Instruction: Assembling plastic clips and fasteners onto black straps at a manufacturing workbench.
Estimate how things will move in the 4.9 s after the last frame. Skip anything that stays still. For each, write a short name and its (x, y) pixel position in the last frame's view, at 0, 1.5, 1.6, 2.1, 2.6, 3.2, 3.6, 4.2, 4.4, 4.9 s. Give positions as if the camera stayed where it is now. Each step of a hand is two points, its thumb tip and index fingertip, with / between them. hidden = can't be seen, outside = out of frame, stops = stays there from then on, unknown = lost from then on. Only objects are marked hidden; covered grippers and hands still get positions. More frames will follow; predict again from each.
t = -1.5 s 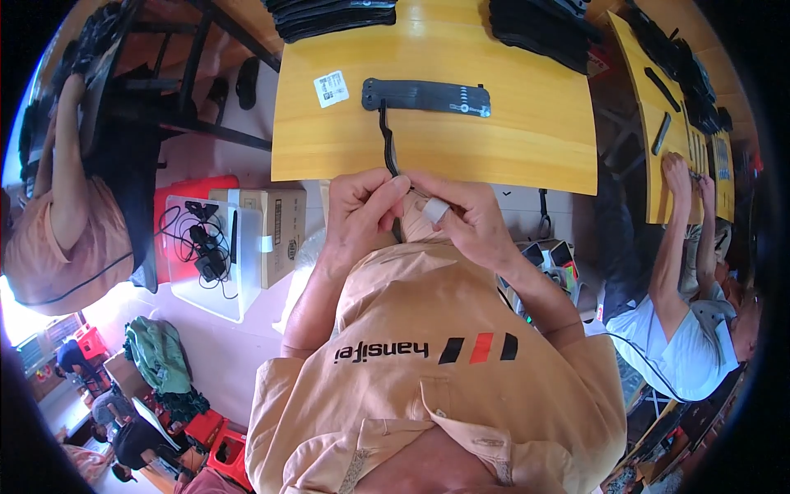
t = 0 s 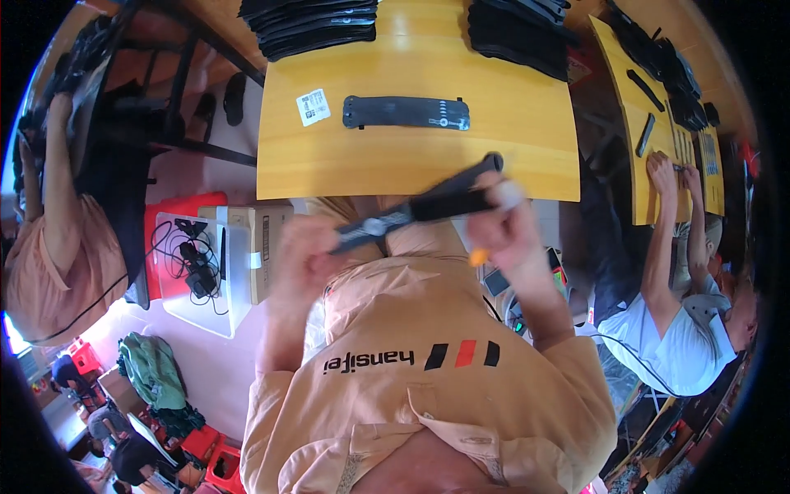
black hook-and-loop strap with logo: (444, 205) (392, 191) (397, 187) (398, 182) (402, 138) (406, 126) stops
black hook-and-loop strap with a kink: (407, 211) (279, 140) stops
orange-handled awl: (479, 256) hidden hidden (493, 203) (497, 156) (495, 135) stops
left hand: (320, 223)/(318, 234) (364, 187)/(396, 178) (365, 182)/(388, 177) (363, 179)/(373, 171) (338, 139)/(343, 135) (351, 122)/(347, 122) stops
right hand: (505, 177)/(493, 193) (488, 216)/(471, 205) (484, 207)/(471, 191) (470, 189)/(464, 187) (472, 142)/(469, 143) (470, 134)/(471, 132) stops

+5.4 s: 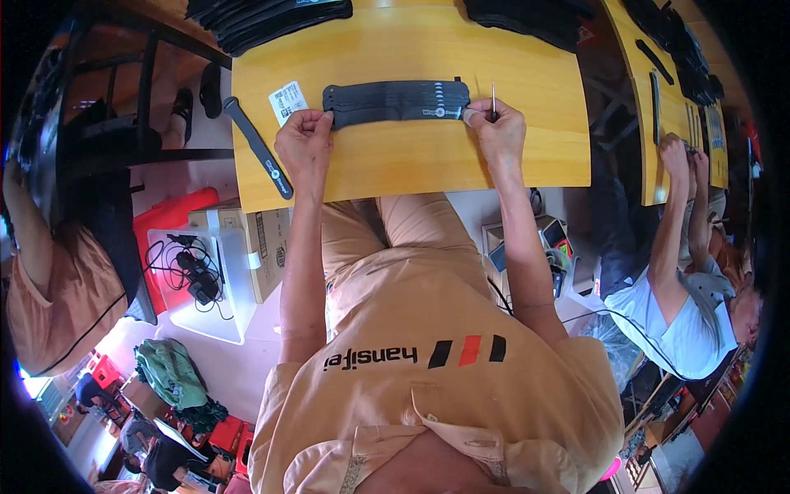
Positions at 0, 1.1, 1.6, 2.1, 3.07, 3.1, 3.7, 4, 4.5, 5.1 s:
black hook-and-loop strap with a kink: (257, 144) (257, 144) (257, 144) (257, 144) (253, 140) (256, 144) (297, 186) (272, 186) (268, 186) (265, 184)
orange-handled awl: (494, 114) (488, 110) (484, 100) hidden hidden hidden (399, 230) (410, 230) (388, 246) hidden
left hand: (329, 114)/(325, 118) (329, 114)/(323, 120) (325, 111)/(320, 117) (361, 125)/(331, 87) (276, 163)/(254, 165) (274, 163)/(258, 166) (342, 206)/(346, 190) (303, 189)/(316, 176) (309, 193)/(314, 177) (323, 197)/(317, 181)
right hand: (469, 112)/(471, 111) (469, 110)/(469, 110) (467, 105)/(468, 105) (462, 117)/(465, 92) (431, 188)/(420, 172) (421, 196)/(409, 181) (372, 210)/(367, 201) (392, 196)/(365, 191) (384, 222)/(357, 189) (400, 219)/(359, 192)

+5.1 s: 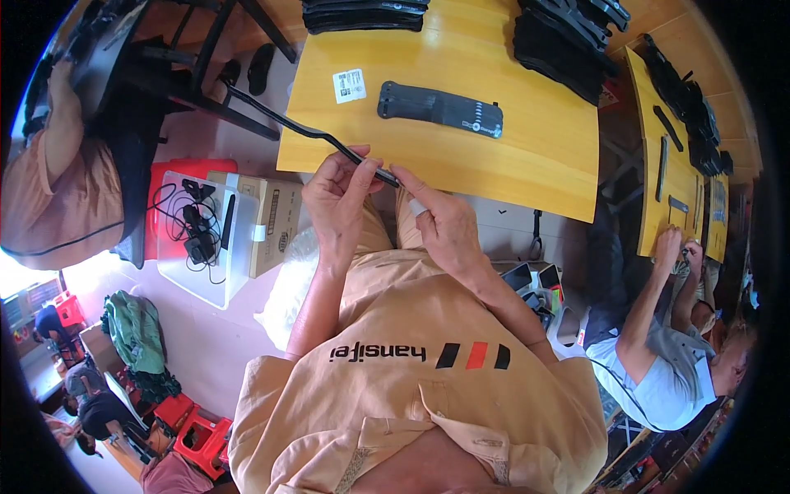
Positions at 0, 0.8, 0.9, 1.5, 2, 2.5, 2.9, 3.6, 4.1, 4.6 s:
black hook-and-loop strap with a kink: (320, 136) (316, 137) (314, 141) (297, 194) (342, 249) (317, 224) (302, 154) (312, 149) (322, 201) (316, 166)
orange-handled awl: hidden hidden hidden (411, 212) (422, 237) (421, 231) (415, 190) (419, 190) (434, 234) (418, 211)
left hand: (370, 160)/(366, 148) (381, 170)/(373, 147) (384, 172)/(375, 148) (393, 183)/(382, 157) (394, 188)/(390, 168) (390, 181)/(384, 162) (387, 172)/(385, 154) (394, 179)/(391, 160) (391, 185)/(393, 165) (394, 189)/(393, 170)
right hand: (428, 203)/(401, 166) (418, 199)/(402, 169) (418, 200)/(403, 169) (411, 200)/(401, 165) (411, 204)/(400, 170) (412, 198)/(403, 163) (419, 192)/(409, 158) (422, 197)/(407, 167) (420, 201)/(403, 174) (427, 205)/(411, 176)

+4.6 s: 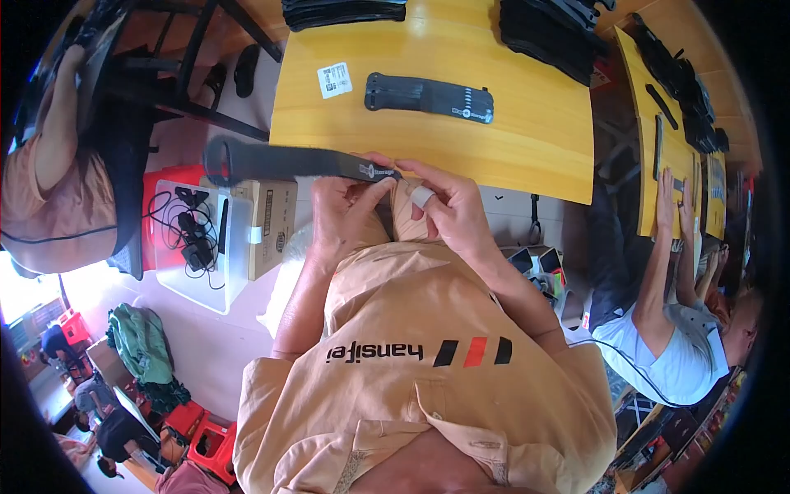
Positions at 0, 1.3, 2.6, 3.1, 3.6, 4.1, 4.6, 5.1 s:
black hook-and-loop strap with a kink: (306, 162) (355, 108) (391, 114) (401, 127) (439, 184) (426, 188) (439, 209) (183, 141)
orange-handled awl: (413, 201) hidden hidden (456, 248) hidden hidden hidden (633, 214)
left hand: (387, 180)/(385, 161) (395, 169)/(397, 172) (400, 179)/(386, 192) (398, 178)/(393, 204) (412, 222)/(396, 247) (432, 228)/(408, 249) (423, 221)/(415, 255) (162, 212)/(175, 232)
right hand: (422, 195)/(404, 166) (418, 188)/(402, 166) (424, 199)/(408, 177) (429, 194)/(409, 179) (430, 227)/(442, 242) (442, 223)/(445, 238) (447, 218)/(448, 239) (674, 180)/(666, 175)

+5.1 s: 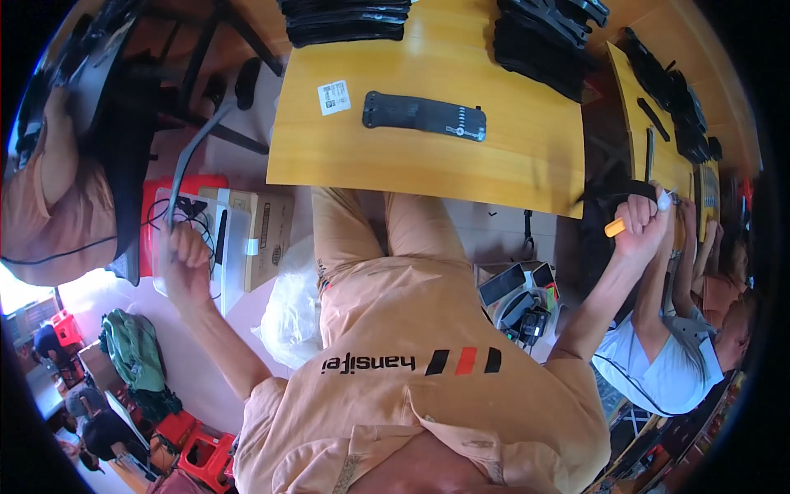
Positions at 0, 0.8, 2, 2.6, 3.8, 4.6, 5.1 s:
black hook-and-loop strap with logo: (614, 190) (575, 119) (423, 132) stops
black hook-and-loop strap with a kink: (188, 153) (323, 111) stops
orange-handled awl: (621, 225) (609, 221) (507, 151) (500, 151) stops
left hand: (164, 221)/(176, 241) (297, 167)/(289, 162) (366, 126)/(366, 122) stops
right hand: (661, 189)/(653, 185) (610, 177)/(612, 157) (481, 148)/(483, 140) stops

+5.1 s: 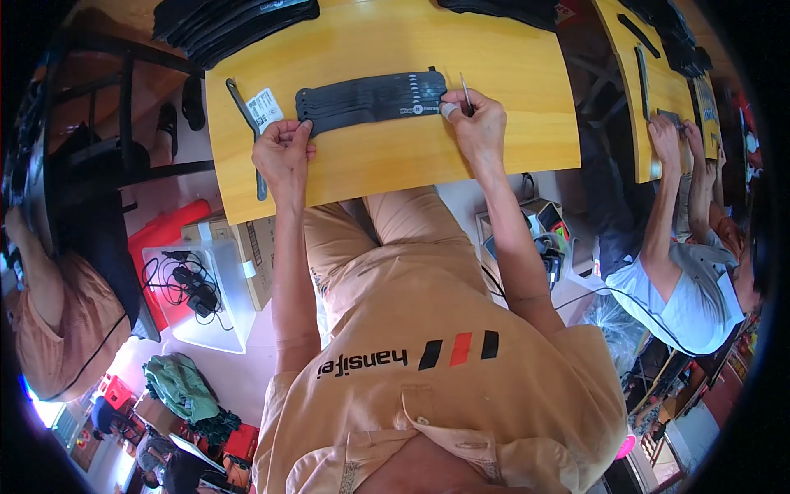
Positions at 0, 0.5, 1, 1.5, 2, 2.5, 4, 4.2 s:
orange-handled awl: (468, 106) (467, 106) (469, 92) (500, 83) (499, 79) (474, 86) hidden hidden
left hand: (307, 122)/(303, 125) (307, 123)/(303, 128) (302, 121)/(291, 121) (439, 118)/(401, 70) (407, 107)/(356, 63) (366, 103)/(316, 69) (282, 230)/(283, 227) (284, 236)/(286, 233)
right hand: (448, 106)/(446, 101) (447, 107)/(446, 102) (449, 99)/(447, 95) (501, 97)/(507, 92) (499, 91)/(505, 87) (424, 48)/(427, 43) (519, 100)/(513, 79) (522, 100)/(515, 79)

